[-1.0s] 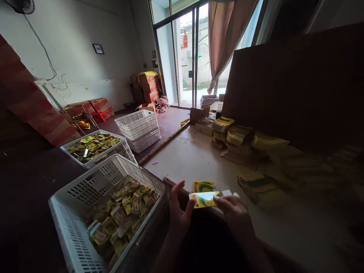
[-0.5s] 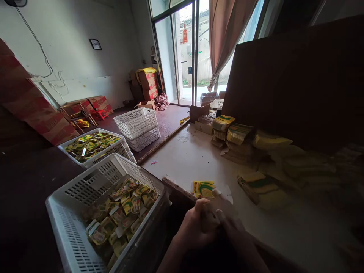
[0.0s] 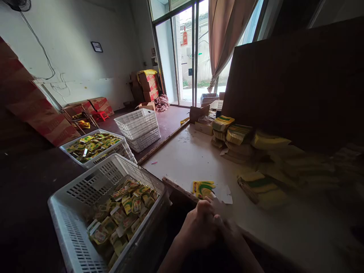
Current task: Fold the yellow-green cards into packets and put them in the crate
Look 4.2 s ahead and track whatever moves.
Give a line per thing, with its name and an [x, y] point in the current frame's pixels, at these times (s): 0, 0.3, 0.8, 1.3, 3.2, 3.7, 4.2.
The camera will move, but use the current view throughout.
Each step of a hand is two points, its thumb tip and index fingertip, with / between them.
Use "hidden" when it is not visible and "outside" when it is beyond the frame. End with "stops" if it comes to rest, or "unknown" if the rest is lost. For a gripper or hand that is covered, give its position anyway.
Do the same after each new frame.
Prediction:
yellow-green card packet: [208, 218] [207, 218] [208, 212] [202, 200] hidden hidden hidden
yellow-green card packet: [206, 190] [206, 190] [206, 190] [206, 190] [214, 185] [196, 204] [182, 214]
left hand: [214, 224]/[210, 209] [211, 224]/[203, 203] [208, 228]/[207, 204] [201, 210]/[191, 188] outside [188, 202]/[195, 189] [174, 198]/[182, 196]
right hand: [208, 214]/[202, 197] [212, 214]/[202, 202] [214, 219]/[207, 217] [210, 211]/[211, 192] [220, 197]/[222, 187] [201, 218]/[204, 197] [192, 233]/[190, 211]

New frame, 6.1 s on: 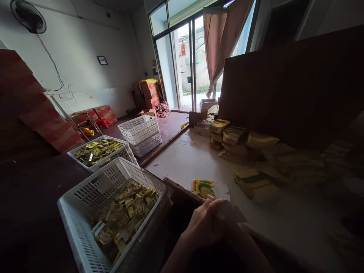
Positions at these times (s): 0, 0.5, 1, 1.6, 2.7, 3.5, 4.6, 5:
yellow-green card packet: hidden hidden [218, 223] [222, 214] [227, 222] [228, 226] [215, 213] [215, 211]
left hand: [219, 227]/[221, 201] [222, 226]/[218, 209] [227, 236]/[218, 210] unknown

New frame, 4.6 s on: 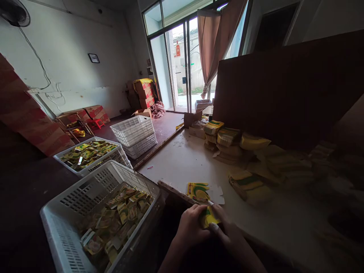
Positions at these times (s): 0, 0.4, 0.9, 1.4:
yellow-green card packet: [209, 217] [210, 215] [204, 209] [197, 200]
left hand: [209, 232]/[209, 209] [211, 230]/[208, 207] [210, 223]/[203, 201] [199, 213]/[192, 193]
right hand: [209, 221]/[208, 205] [212, 218]/[214, 199] [215, 219]/[211, 209] [215, 222]/[210, 215]

